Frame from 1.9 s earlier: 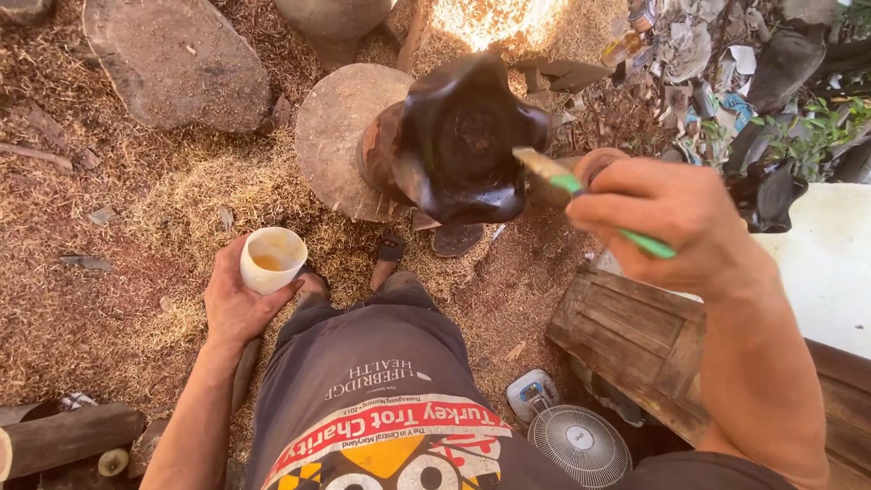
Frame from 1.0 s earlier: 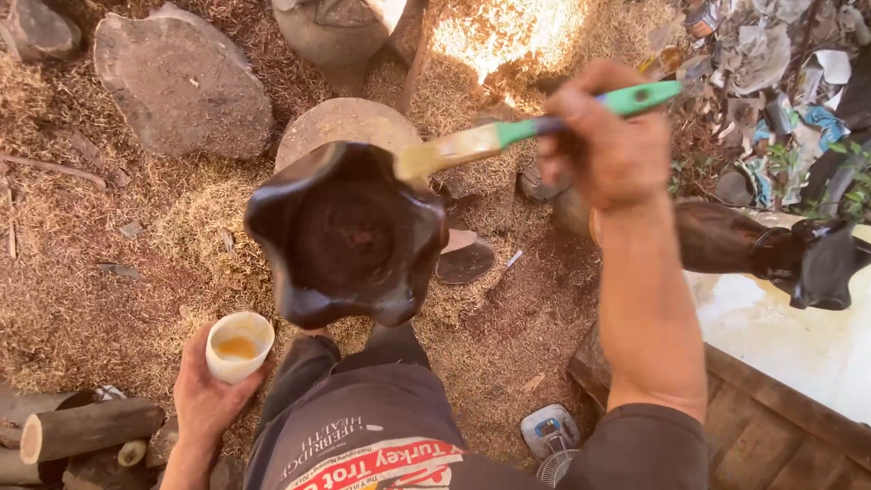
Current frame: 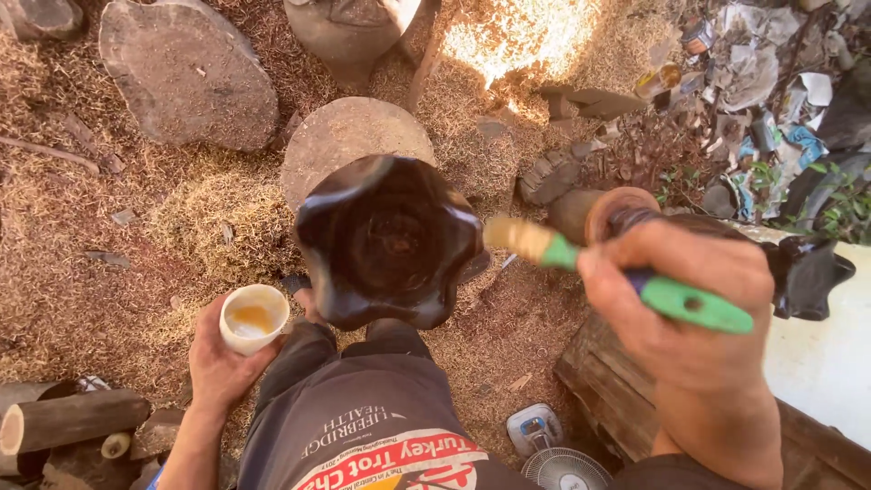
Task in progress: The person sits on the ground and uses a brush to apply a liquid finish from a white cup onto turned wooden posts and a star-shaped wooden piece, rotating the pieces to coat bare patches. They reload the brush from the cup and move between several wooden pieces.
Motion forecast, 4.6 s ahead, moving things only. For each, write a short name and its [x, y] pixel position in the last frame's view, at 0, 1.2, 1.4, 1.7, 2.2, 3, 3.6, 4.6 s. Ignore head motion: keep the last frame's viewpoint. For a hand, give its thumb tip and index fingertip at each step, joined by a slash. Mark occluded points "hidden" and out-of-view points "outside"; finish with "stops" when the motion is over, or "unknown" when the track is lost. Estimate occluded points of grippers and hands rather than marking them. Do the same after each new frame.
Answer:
green-handled paintbrush: [599, 268] [563, 349] [528, 386] [551, 425] [537, 308] [426, 445] [519, 363] [520, 360]
white plastic cup: [255, 320] [235, 321] [236, 333] [240, 342] [222, 340] [243, 306] [251, 287] [246, 278]
left hand: [282, 339]/[235, 296] [264, 349]/[223, 295] [265, 359]/[218, 306] [274, 363]/[221, 318] [262, 359]/[205, 316] [263, 332]/[231, 275] [261, 314]/[248, 255] [262, 303]/[240, 247]
right hand: [580, 252]/[591, 260] [580, 356]/[578, 360] [528, 406]/[537, 401] [550, 440]/[554, 432] [561, 328]/[561, 321] [428, 485]/[419, 456] [504, 376]/[511, 372] [540, 389]/[542, 383]

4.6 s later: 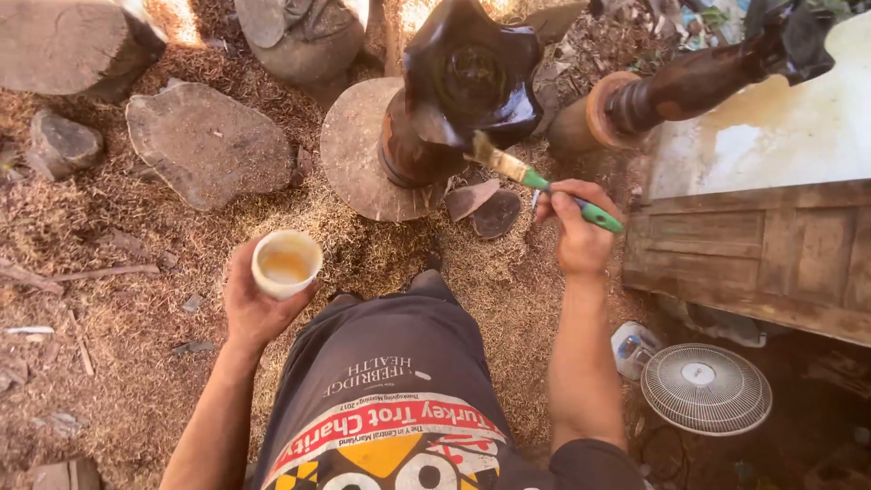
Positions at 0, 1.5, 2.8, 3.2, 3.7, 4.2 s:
green-handled paintbrush: [543, 184] [436, 135] [443, 40] [447, 55] [478, 109] [438, 143]
white plastic cup: [286, 264] [284, 192] [264, 295] [268, 295] [265, 293] [263, 290]
left hand: [311, 281]/[266, 239] [322, 224]/[239, 174] [296, 308]/[235, 286] [298, 306]/[238, 283] [295, 306]/[237, 280] [293, 304]/[238, 275]
right hand: [573, 194]/[572, 188] [443, 124]/[445, 125] [468, 8]/[470, 42] [460, 13]/[465, 41] [487, 80]/[493, 111] [438, 127]/[450, 141]

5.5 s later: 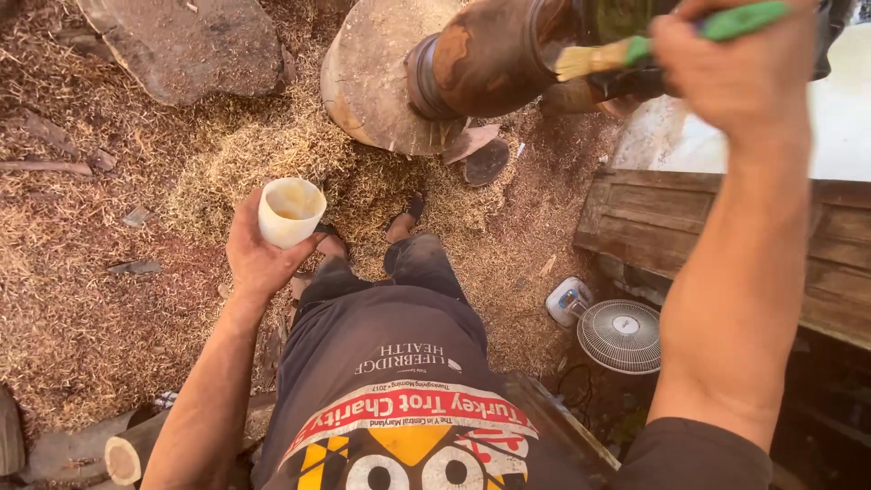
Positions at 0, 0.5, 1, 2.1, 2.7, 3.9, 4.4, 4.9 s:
green-handled paintbrush: [664, 42] [748, 91] [684, 124] [753, 209] [776, 219] [709, 58] [757, 115] outside
white plastic cup: [290, 212] [292, 206] [294, 200] [398, 225] [441, 232] [361, 92] [338, 78] [342, 80]
left hand: [320, 234]/[267, 186] [320, 231]/[270, 181] [325, 228]/[277, 172] [420, 244]/[380, 197] [470, 244]/[420, 216] [383, 119]/[328, 42] [365, 109]/[311, 26] [365, 112]/[311, 34]
right hand: [667, 22]/[672, 34] [754, 56]/[747, 74] [709, 116]/[700, 127] [740, 223]/[753, 217] [758, 232]/[774, 231] [713, 92]/[719, 73] [764, 116]/[769, 106] outside

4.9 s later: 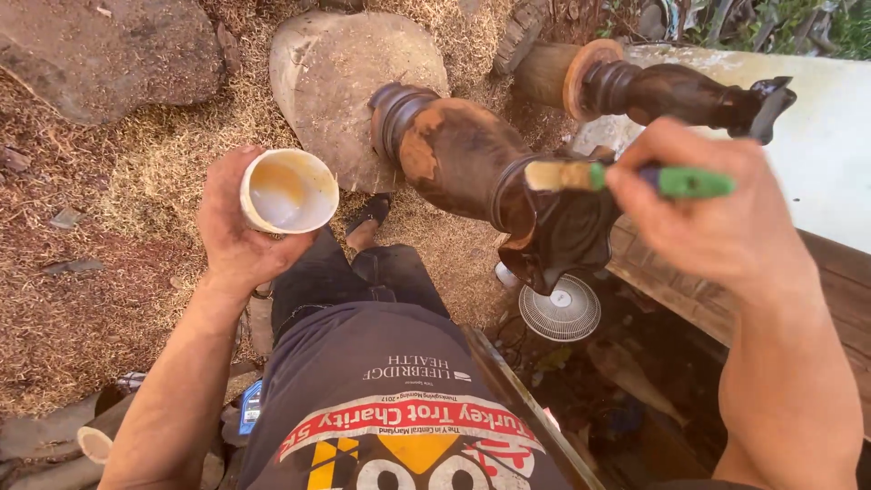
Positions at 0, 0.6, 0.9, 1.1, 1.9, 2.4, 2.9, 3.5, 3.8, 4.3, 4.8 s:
green-handled paintbrush: [623, 178] [645, 165] [603, 181] [695, 194] [620, 133] [565, 243] [485, 265] [445, 280] [427, 286] [361, 290] [388, 266]
white plastic cup: [288, 192] [280, 196] [291, 203] [280, 200] [275, 288] [338, 283] [314, 244] [305, 218] [322, 228] [351, 268] [345, 259]
left hand: [315, 216]/[254, 157] [312, 220]/[252, 163] [318, 226]/[260, 172] [311, 226]/[249, 171] [310, 288]/[241, 272] [367, 281]/[308, 273] [340, 240]/[293, 229] [326, 218]/[286, 195] [339, 225]/[307, 201] [351, 253]/[341, 246] [348, 251]/[330, 229]
right hand: [628, 165]/[643, 166] [645, 160]/[665, 170] [615, 172]/[639, 187] [668, 195]/[678, 191] [629, 140]/[628, 133] [585, 259]/[587, 249] [486, 286]/[493, 281] [498, 248]/[489, 237] [433, 293]/[435, 291] [367, 295]/[359, 297] [387, 266]/[389, 267]

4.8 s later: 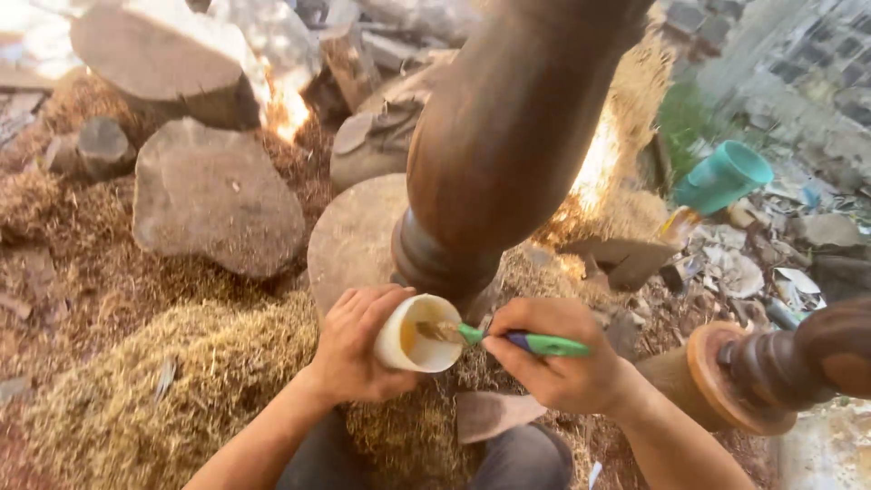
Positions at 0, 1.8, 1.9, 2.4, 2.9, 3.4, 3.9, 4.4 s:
green-handled paintbrush: [497, 339] hidden [843, 189] [738, 159] [690, 157] [722, 207] [625, 186] [720, 155]
white plastic cup: [418, 333] [399, 273] stops
dark turned wooden vase with star-shaped rim: [506, 136] [506, 136] [506, 136] [506, 136] [506, 136] [506, 136] [522, 160] [525, 158]
left hand: [416, 363]/[403, 290] [464, 209]/[446, 85] [462, 211]/[449, 81] [444, 220]/[431, 101] [446, 216]/[438, 90] [448, 122]/[462, 65] [475, 96]/[473, 79] [454, 109]/[436, 85]

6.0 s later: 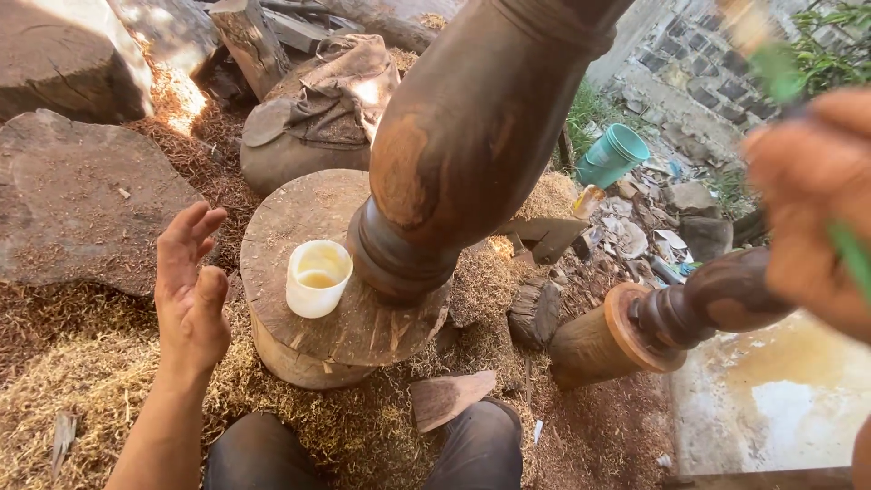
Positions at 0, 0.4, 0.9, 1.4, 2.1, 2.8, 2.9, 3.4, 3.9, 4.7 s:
green-handled paintbrush: [796, 109] outside outside [631, 110] [715, 137] [559, 188] [557, 173] [607, 152] [580, 215] [519, 359]
white plastic cup: [318, 278] [318, 278] [318, 278] [318, 278] [318, 278] [318, 278] [318, 278] [318, 278] [318, 278] [325, 310]
dark turned wooden vase with star-shaped rim: [470, 129] [470, 129] [470, 129] [470, 129] [470, 129] [488, 136] [483, 130] [463, 150] stops
left hand: [216, 271]/[199, 206] [205, 272]/[188, 216] [180, 277]/[164, 220] [194, 271]/[175, 212] [289, 121]/[264, 49] [473, 144]/[395, 90] [484, 152]/[388, 78] [374, 223]/[319, 132] [269, 323]/[228, 270] [339, 332]/[306, 274]
right hand: [782, 197]/[766, 148] [734, 189]/[740, 177] [861, 139]/[843, 87] [616, 154]/[612, 127] [691, 181]/[685, 157] [563, 159]/[544, 147] [549, 146]/[536, 135] [603, 154]/[606, 148] [707, 182]/[704, 156] [527, 378]/[540, 351]

